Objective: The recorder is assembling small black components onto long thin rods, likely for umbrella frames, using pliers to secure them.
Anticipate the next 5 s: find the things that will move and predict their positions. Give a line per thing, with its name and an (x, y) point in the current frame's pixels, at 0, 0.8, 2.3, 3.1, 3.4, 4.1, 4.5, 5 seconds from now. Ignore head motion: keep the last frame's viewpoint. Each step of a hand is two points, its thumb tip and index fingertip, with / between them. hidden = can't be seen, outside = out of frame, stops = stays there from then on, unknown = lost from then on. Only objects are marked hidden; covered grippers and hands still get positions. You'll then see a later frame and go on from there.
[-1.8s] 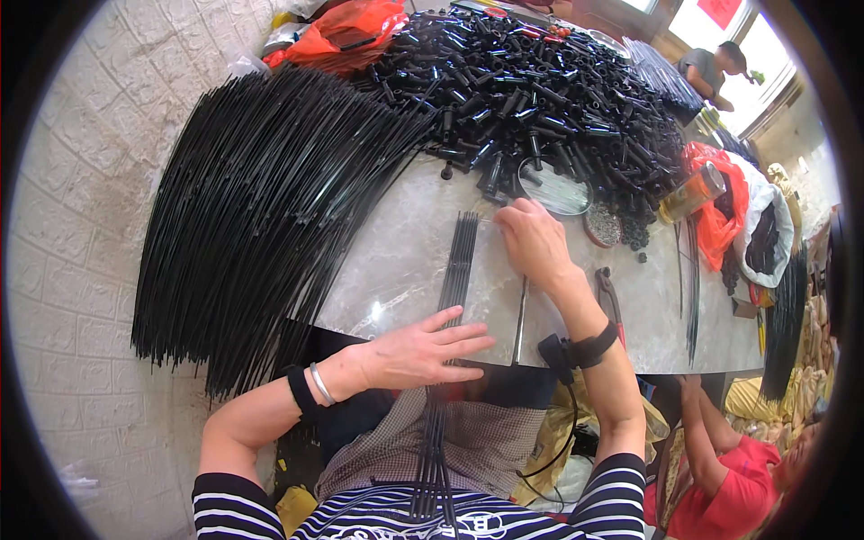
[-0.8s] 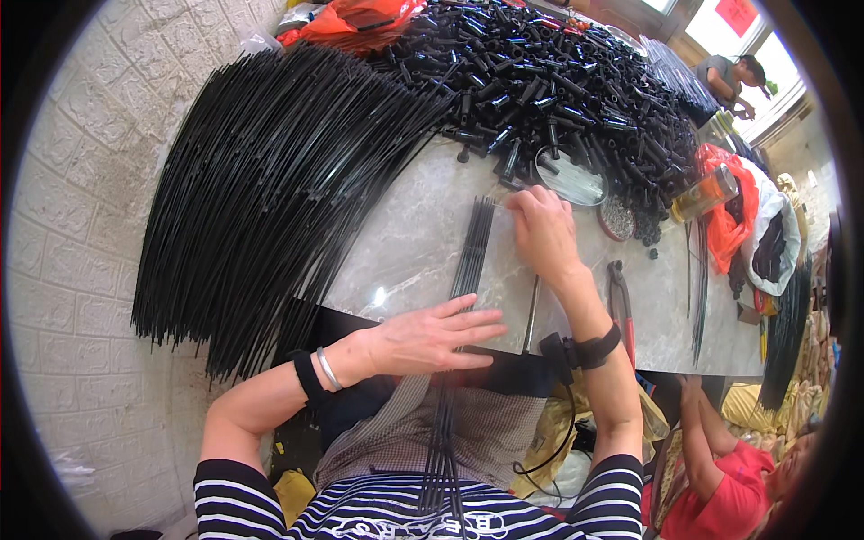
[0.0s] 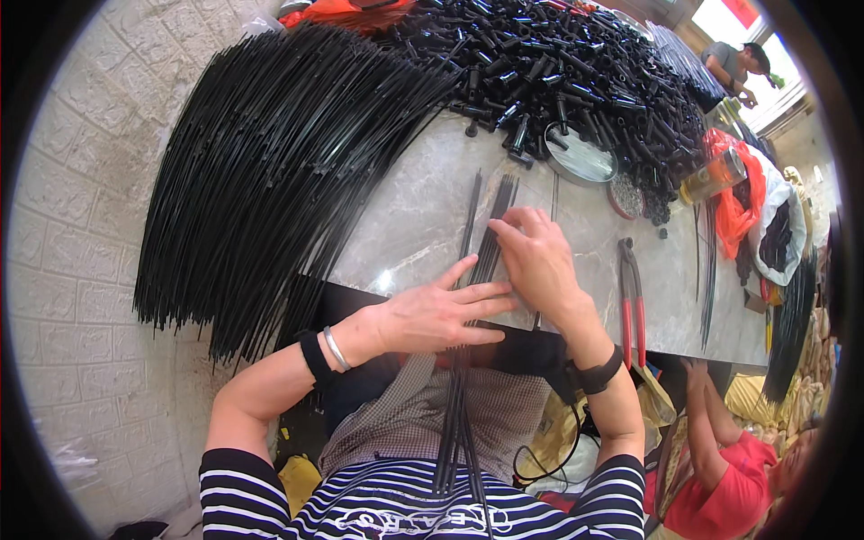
bundle of thin black umbrella ribs: (468, 324) (469, 326) (483, 291) (471, 280) (472, 283) (468, 281) stops
single thin black umbrella rib: hidden hidden (610, 223) (710, 327) (683, 260) (637, 286) (653, 292) (702, 311)
left hand: (464, 334)/(499, 337) (465, 330)/(498, 335) (474, 316)/(505, 249) (460, 312)/(492, 302) stops
right hand: (505, 241)/(498, 226) (500, 234)/(488, 222) (613, 200)/(610, 198) (723, 281)/(722, 272) (695, 254)/(706, 236) (661, 346)/(639, 368) (656, 307)/(674, 292) (707, 324)/(704, 316)

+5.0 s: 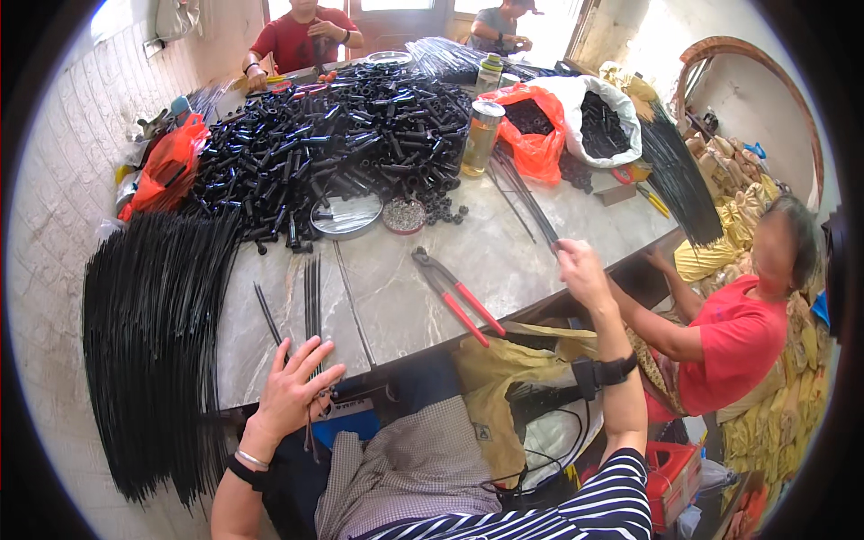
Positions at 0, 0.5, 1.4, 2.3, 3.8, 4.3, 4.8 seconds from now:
single thin black umbrella rib: (556, 246) (535, 109) hidden (550, 211) stops
left hand: (327, 391)/(341, 369) (328, 401)/(340, 382) (336, 402)/(352, 388) (331, 399)/(336, 364) (335, 406)/(347, 365) (328, 398)/(344, 381) (330, 402)/(351, 383)
right hand: (563, 252)/(557, 249) (539, 122)/(539, 127) (329, 320)/(317, 309) (314, 410)/(302, 399) (309, 433)/(288, 422) (287, 433)/(272, 414) (294, 447)/(273, 430)

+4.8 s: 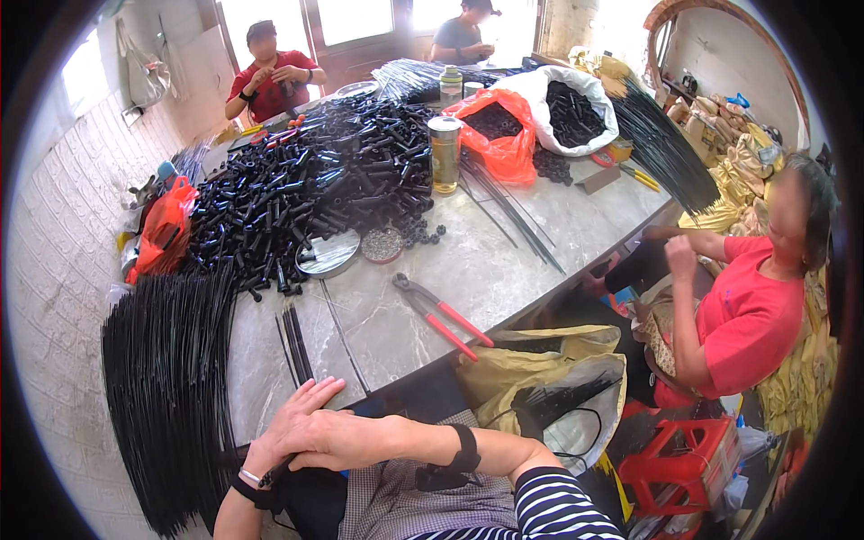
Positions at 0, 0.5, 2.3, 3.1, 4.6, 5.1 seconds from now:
bundle of thin black umbrella ribs: (306, 391) (312, 407) hidden (305, 430) (323, 392) (322, 401)
single thin black umbrella rib: hidden hidden (190, 327) (222, 349) (304, 396) (310, 401)
left hand: (334, 430)/(352, 410) (318, 427)/(306, 387) (193, 331)/(201, 325) (234, 355)/(232, 349) (353, 421)/(366, 398) (345, 428)/(367, 413)
right hand: (296, 471)/(277, 457) (327, 448)/(303, 443) unknown

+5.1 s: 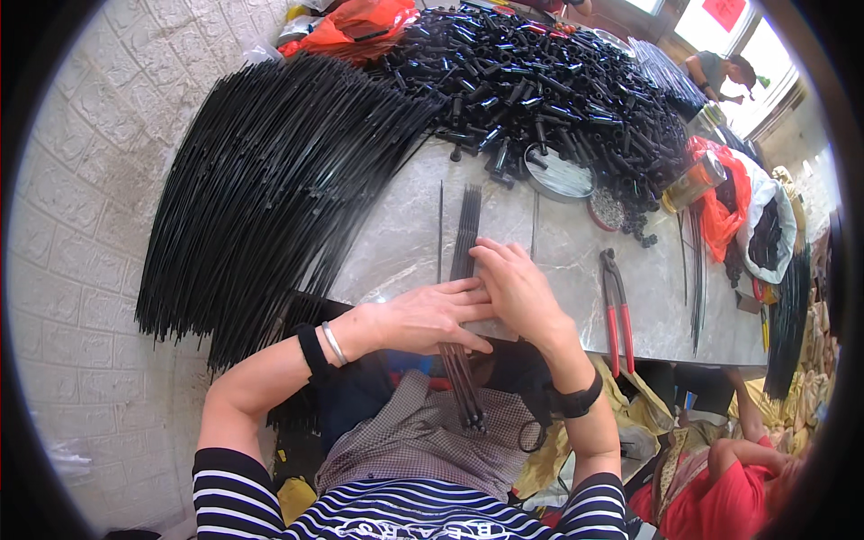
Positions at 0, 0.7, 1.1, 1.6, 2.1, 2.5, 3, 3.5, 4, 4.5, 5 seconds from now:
bundle of thin black umbrella ribs: (456, 308) (449, 310) (449, 318) (451, 316) (451, 318) (448, 323) (450, 319) (449, 314) (447, 326) stops
short thin silver wire: hidden hidden hidden hidden hidden (515, 262) (519, 247) (540, 208) (505, 197) stops
left hand: (454, 347)/(492, 350) (447, 342)/(497, 347) (439, 331)/(499, 345) (441, 333)/(500, 344) (448, 337)/(500, 344) (443, 334)/(498, 344) (444, 329)/(500, 343) (444, 334)/(498, 344) stops
right hand: (486, 275)/(479, 249) (473, 277)/(465, 251) (551, 211)/(553, 212) (533, 215)/(543, 220) (546, 221)/(547, 223) (528, 259)/(522, 250) (522, 258)/(523, 253) (545, 225)/(543, 216) (520, 207)/(513, 203) stops

